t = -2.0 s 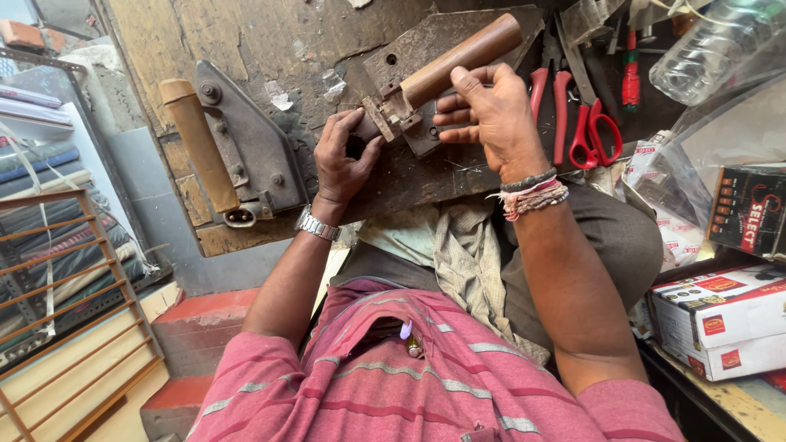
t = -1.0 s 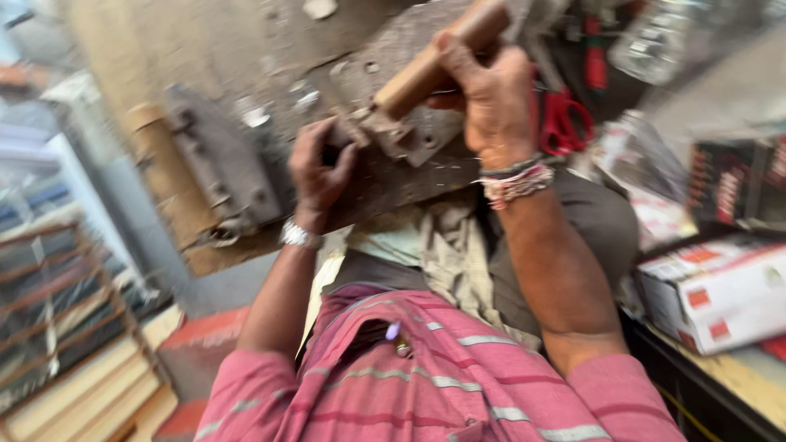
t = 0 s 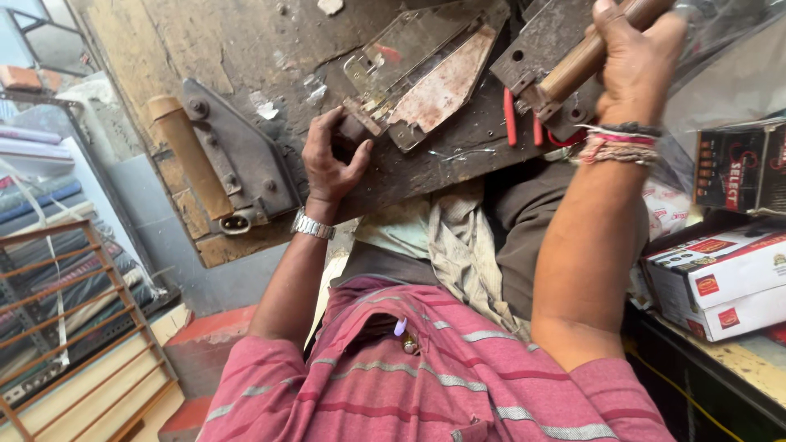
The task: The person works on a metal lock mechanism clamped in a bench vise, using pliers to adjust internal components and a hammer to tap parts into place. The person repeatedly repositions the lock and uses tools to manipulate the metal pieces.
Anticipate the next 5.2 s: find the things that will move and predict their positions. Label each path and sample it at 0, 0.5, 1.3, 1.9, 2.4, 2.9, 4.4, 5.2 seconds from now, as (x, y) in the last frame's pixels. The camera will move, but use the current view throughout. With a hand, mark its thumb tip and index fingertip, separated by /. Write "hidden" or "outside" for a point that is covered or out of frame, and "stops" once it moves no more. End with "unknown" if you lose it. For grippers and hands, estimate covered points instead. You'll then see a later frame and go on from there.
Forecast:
right hand: (601, 9)/(621, 15) (403, 93)/(398, 85) (372, 121)/(371, 113) (373, 119)/(371, 114) (373, 117)/(369, 113) (377, 118)/(367, 111) (417, 103)/(411, 107) (429, 98)/(431, 100)

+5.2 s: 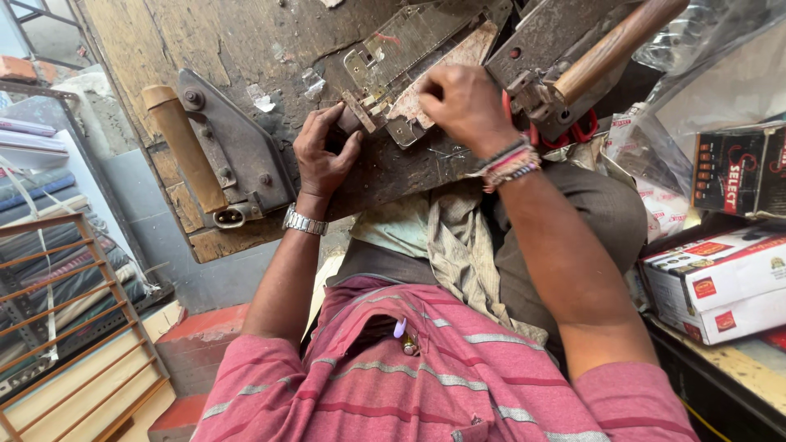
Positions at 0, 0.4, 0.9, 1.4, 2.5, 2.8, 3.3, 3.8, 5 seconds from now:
right hand: (428, 97)/(430, 98) (366, 110)/(370, 106) (370, 109)/(367, 103) (370, 107)/(369, 104) (378, 101)/(365, 93) (377, 99)/(365, 99) (376, 98)/(364, 98) (376, 100)/(361, 93) (381, 101)/(364, 98)

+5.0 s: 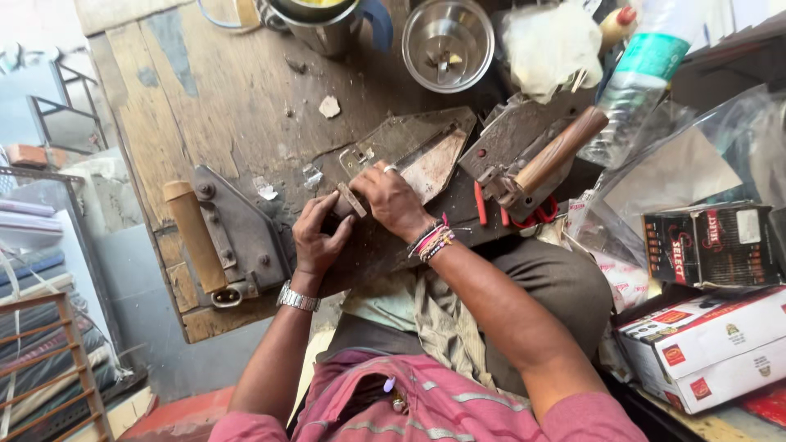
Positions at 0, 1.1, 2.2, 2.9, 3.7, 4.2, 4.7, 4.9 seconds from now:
right hand: (370, 185)/(355, 183) (361, 180)/(352, 180) outside (612, 145)/(628, 125) unknown

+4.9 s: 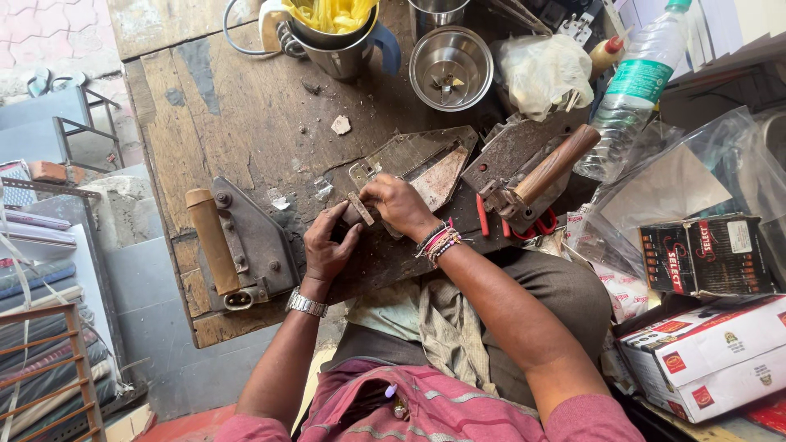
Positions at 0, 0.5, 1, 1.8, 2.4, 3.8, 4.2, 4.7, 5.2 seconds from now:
iron top cover with dark wooden handle: (534, 167) (534, 167) (534, 167) (534, 167) (534, 167) (323, 138) (308, 131) (300, 134) (300, 134)
red-handled pliers: (493, 216) (493, 216) (493, 216) (493, 216) (493, 216) (493, 216) (493, 216) (493, 216) (493, 174)
small metal connector socket with flange: (355, 212) (356, 211) (355, 210) (349, 211) (350, 211) hidden (357, 228) (356, 210) (355, 203)
left hand: (359, 226)/(345, 203) (359, 225)/(346, 200) (359, 224)/(346, 199) (352, 225)/(338, 201) (354, 226)/(337, 199) (375, 233)/(348, 202) (376, 236)/(351, 203) (361, 227)/(339, 198) (355, 219)/(344, 195)
right hand: (376, 199)/(365, 196) (380, 193)/(365, 192) (377, 192)/(363, 192) (371, 196)/(362, 187) (550, 205)/(561, 204) (357, 106)/(352, 104) (314, 105)/(314, 105) (480, 189)/(502, 173) (492, 195)/(505, 191)

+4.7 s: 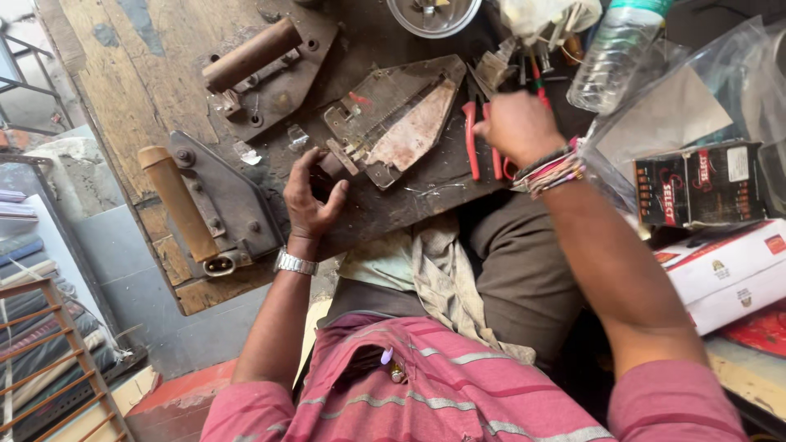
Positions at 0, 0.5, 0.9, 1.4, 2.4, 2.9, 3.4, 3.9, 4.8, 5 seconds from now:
red-handled pliers: (480, 123) (483, 119) (429, 111) (393, 127) (387, 112) (383, 118) (396, 136) (394, 120) (396, 135) (389, 117)
right hand: (467, 130)/(490, 111) (480, 136)/(493, 131) (481, 128)/(465, 114) (433, 117)/(417, 114) (428, 115)/(419, 100) (419, 115)/(413, 111) (460, 130)/(425, 138) (422, 128)/(418, 113) (456, 136)/(438, 141) (437, 123)/(418, 119)

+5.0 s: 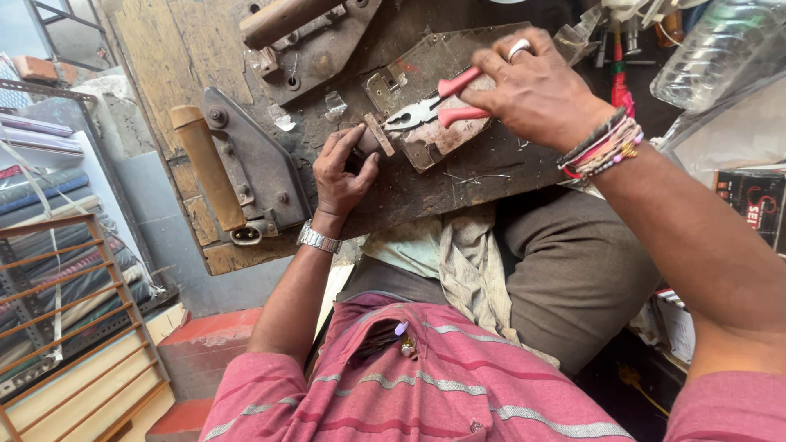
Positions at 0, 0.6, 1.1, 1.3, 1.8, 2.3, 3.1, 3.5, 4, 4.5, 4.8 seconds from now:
red-handled pliers: (445, 103) (441, 106) (444, 115) (449, 96) (443, 105) (450, 100) (440, 103) (447, 92) (435, 94) (434, 108) (444, 86)
right hand: (488, 102)/(468, 95) (460, 92)/(463, 79) (502, 109)/(477, 113) (476, 93)/(475, 80) (465, 100)/(472, 87) (486, 99)/(482, 93) (477, 102)/(471, 97) (481, 93)/(477, 88) (460, 86)/(467, 73) (495, 107)/(476, 110) (477, 84)/(471, 76)

